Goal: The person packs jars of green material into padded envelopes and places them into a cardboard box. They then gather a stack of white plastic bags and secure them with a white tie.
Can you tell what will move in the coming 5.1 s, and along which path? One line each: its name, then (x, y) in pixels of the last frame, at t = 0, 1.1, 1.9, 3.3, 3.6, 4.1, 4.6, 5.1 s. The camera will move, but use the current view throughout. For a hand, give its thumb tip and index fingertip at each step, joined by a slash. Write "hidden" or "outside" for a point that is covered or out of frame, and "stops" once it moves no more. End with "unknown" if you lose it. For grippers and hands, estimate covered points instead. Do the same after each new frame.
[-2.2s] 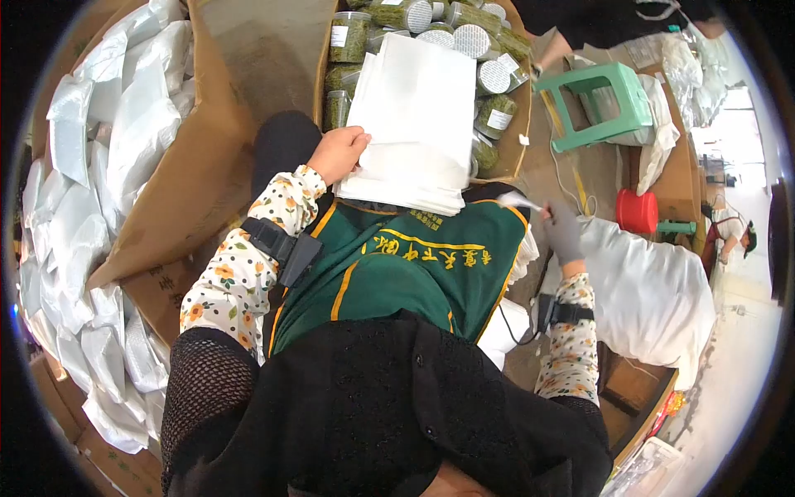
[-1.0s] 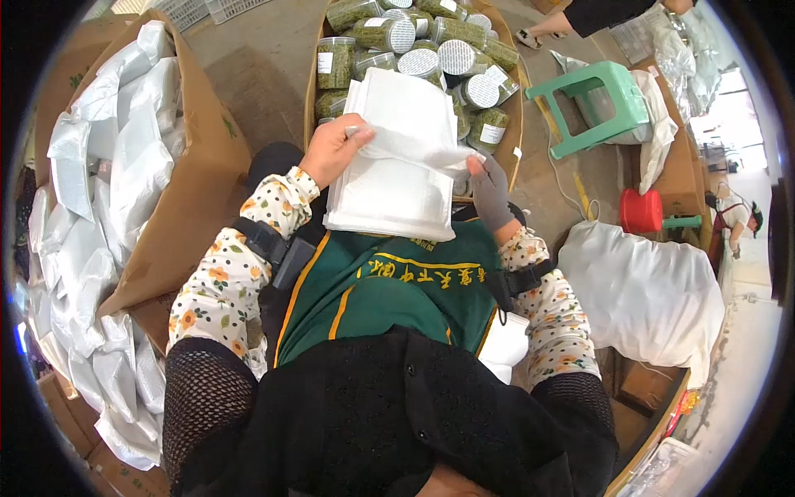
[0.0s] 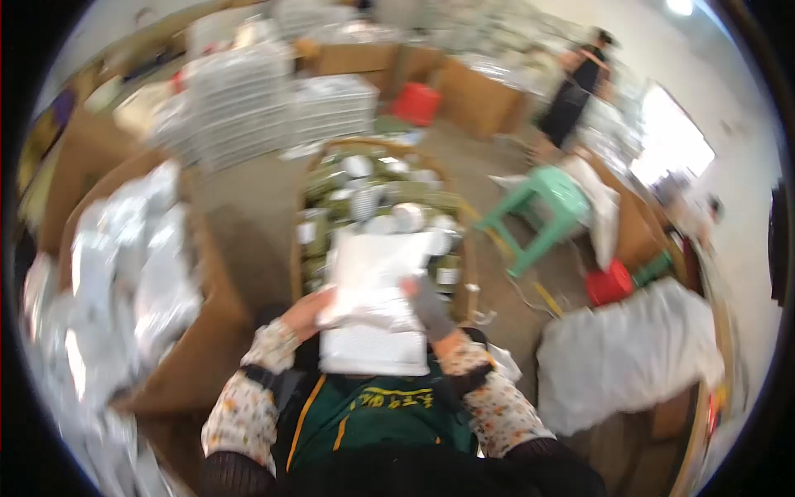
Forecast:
white padded envelope: (375, 280) (126, 163) hidden hidden hidden hidden hidden hidden
white padded envelope: (374, 352) (370, 308) (376, 313) (381, 291) (380, 294) (383, 297) (377, 296) (376, 297)
clear jar of green material: hidden hidden (410, 190) (421, 350) (424, 348) (424, 332) hidden hidden
left hand: (332, 290)/(348, 293) (198, 133)/(207, 136) (374, 359)/(377, 328) (405, 329)/(396, 325) (385, 353)/(388, 312) (388, 347)/(389, 320) (379, 352)/(388, 324) (352, 346)/(348, 338)
right hand: (401, 286)/(399, 288) (421, 293)/(419, 294) (400, 221)/(391, 209) (424, 366)/(448, 343) (431, 358)/(453, 345) (414, 351)/(448, 324) (382, 317)/(394, 302) (372, 346)/(376, 333)

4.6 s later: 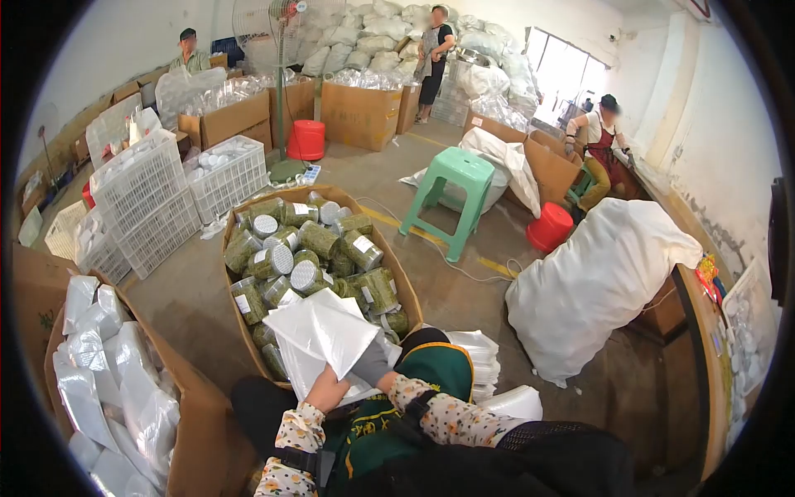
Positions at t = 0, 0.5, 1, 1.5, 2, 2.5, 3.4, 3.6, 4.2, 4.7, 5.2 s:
white padded envelope: (325, 335) (324, 337) (329, 344) (330, 351) (326, 343) (327, 339) (310, 338) (217, 330) hidden hidden hidden
white padded envelope: hidden hidden hidden hidden hidden (347, 393) (347, 393) (328, 369) (324, 361) (336, 354) (337, 354)
white adhesive backing strip: hidden hidden (328, 405) (456, 339) hidden hidden hidden hidden hidden hidden hidden
left hand: (347, 384)/(344, 357) (321, 388)/(315, 383) (312, 380)/(319, 391) (307, 388)/(304, 396) (326, 390)/(329, 386) (311, 362)/(306, 364) (296, 354)/(311, 348) (212, 348)/(220, 336) (139, 286)/(142, 284) (338, 377)/(328, 354) (345, 396)/(343, 374)
right hand: (338, 352)/(343, 335) (339, 382)/(338, 369) (332, 409)/(325, 401) (466, 326)/(463, 319) (387, 372)/(378, 371) (374, 343)/(377, 346) (348, 320)/(332, 325) (348, 328)/(348, 340) (355, 344)/(357, 349) (350, 301)/(348, 288) (312, 284)/(298, 263)

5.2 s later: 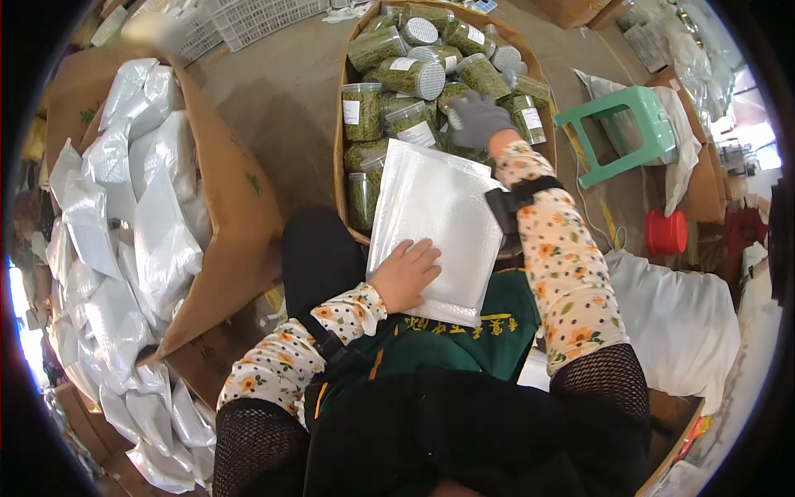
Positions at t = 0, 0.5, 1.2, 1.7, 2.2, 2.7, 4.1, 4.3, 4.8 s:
white padded envelope: (437, 229) (432, 213) (454, 194) (450, 213) (428, 213) (430, 210) (433, 215) (435, 222) (425, 219)
clear jar of green material: (461, 118) (498, 228) (477, 270) hidden hidden hidden hidden hidden hidden
left hand: (422, 295)/(437, 269) (435, 262)/(437, 248) (428, 249)/(410, 208) (442, 298)/(446, 273) (396, 268)/(406, 262) (393, 258)/(406, 270) (407, 255)/(403, 252) (404, 260)/(402, 258) (395, 253)/(383, 247)
right hand: (461, 136)/(454, 101) (518, 268)/(535, 233) (486, 293)/(504, 274) (454, 243)/(470, 220) (409, 308)/(406, 292) (394, 298)/(394, 285) (480, 289)/(475, 288) (490, 289)/(497, 288) (472, 252)/(475, 260)

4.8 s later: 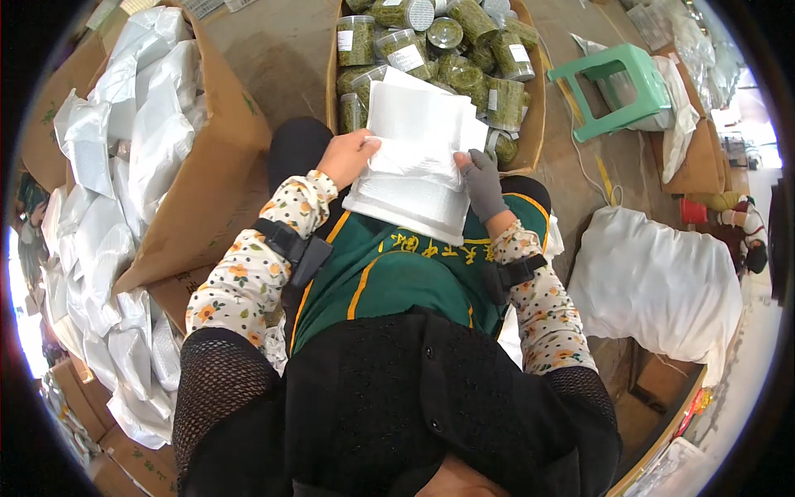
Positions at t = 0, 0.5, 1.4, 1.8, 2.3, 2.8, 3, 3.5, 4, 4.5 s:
white padded envelope: (414, 130) (423, 114) (123, 161) (151, 184) (137, 184) (131, 187) stops
white padded envelope: (405, 206) (405, 206) (407, 157) (412, 153) (420, 154) (426, 151) (420, 140) (424, 123) (441, 109) (443, 122)
clear jar of green material: (504, 103) (504, 103) (504, 103) (504, 103) (504, 103) (506, 106) (517, 125) (455, 181) (466, 179) hidden
left hand: (381, 147)/(370, 145) (383, 134)/(366, 123) (92, 162)/(79, 143) (139, 176)/(133, 152) (124, 122)/(120, 89) (396, 205)/(423, 180) (405, 188)/(424, 164) (420, 149)/(425, 141) (409, 152)/(393, 111) (431, 192)/(438, 165)
right hand: (459, 153)/(463, 166) (459, 124)/(435, 122) (445, 121)/(442, 134) (448, 129)/(445, 137) (515, 116)/(525, 106) (497, 89)/(513, 76) (522, 120)/(531, 99) (464, 218)/(497, 181) (474, 193)/(491, 192) (444, 145)/(468, 130)

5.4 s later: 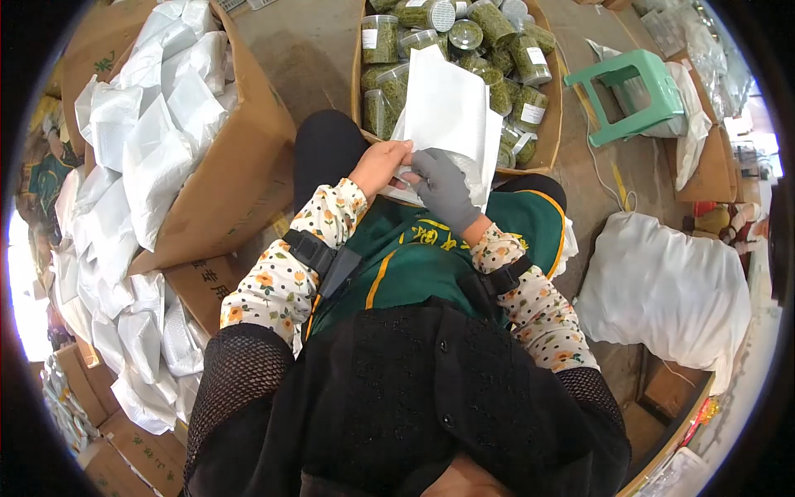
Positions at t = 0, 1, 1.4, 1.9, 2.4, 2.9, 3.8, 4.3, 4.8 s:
white padded envelope: (445, 118) (444, 129) (440, 123) (442, 124) (441, 107) outside (183, 34) (203, 44) (195, 70)
white padded envelope: hidden hidden (426, 196) (426, 196) (426, 196) (425, 160) (436, 154) stops
left hand: (408, 141)/(415, 157) (398, 153)/(412, 149) (396, 161)/(403, 157) (413, 123)/(394, 119) (407, 113)/(391, 110) (216, 24)/(210, 28) (238, 47)/(225, 13) (212, 78)/(222, 47) (489, 120)/(498, 114)
right hand: (408, 177)/(408, 162) (497, 190)/(486, 177) (483, 187)/(481, 182) (478, 147)/(476, 154) (465, 125)/(451, 134) (478, 109)/(473, 123) (506, 135)/(500, 145) (521, 98)/(528, 84) (507, 103)/(509, 79)

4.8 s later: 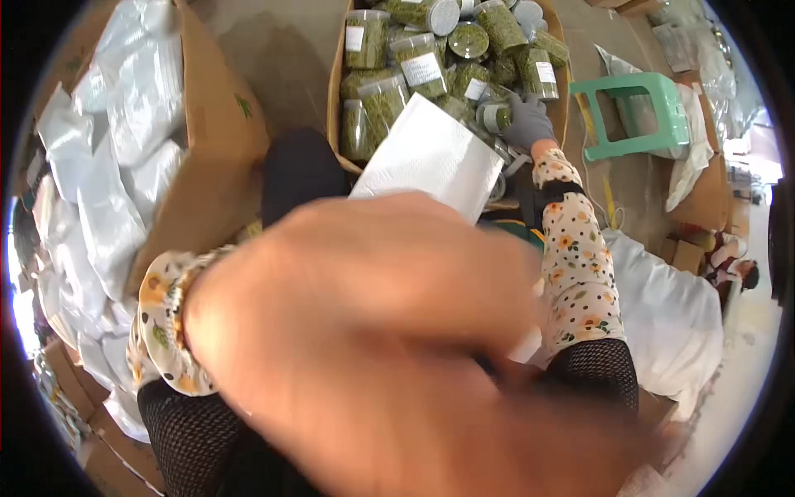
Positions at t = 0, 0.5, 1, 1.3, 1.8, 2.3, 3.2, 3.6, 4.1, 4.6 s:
white padded envelope: (429, 162) (429, 162) (429, 162) (429, 162) (428, 186) (437, 124) (443, 99) (447, 98) (446, 147) (420, 173)
clear jar of green material: (499, 118) (540, 157) (525, 166) (514, 170) (518, 184) (471, 212) (470, 170) (492, 180) hidden hidden
left hand: (474, 390)/(492, 357) outside outside outside (381, 237)/(411, 223) (429, 164)/(425, 158) (432, 177)/(415, 135) (438, 176)/(437, 134) (425, 224)/(429, 209) (391, 242)/(388, 224)
right hand: (506, 128)/(511, 98) (543, 186)/(574, 164) (527, 201)/(561, 175) (515, 204)/(548, 179) (515, 218)/(543, 188) (481, 254)/(517, 209) (462, 202)/(509, 176) (479, 193)/(522, 176) (446, 171)/(459, 150) (405, 247)/(411, 227)

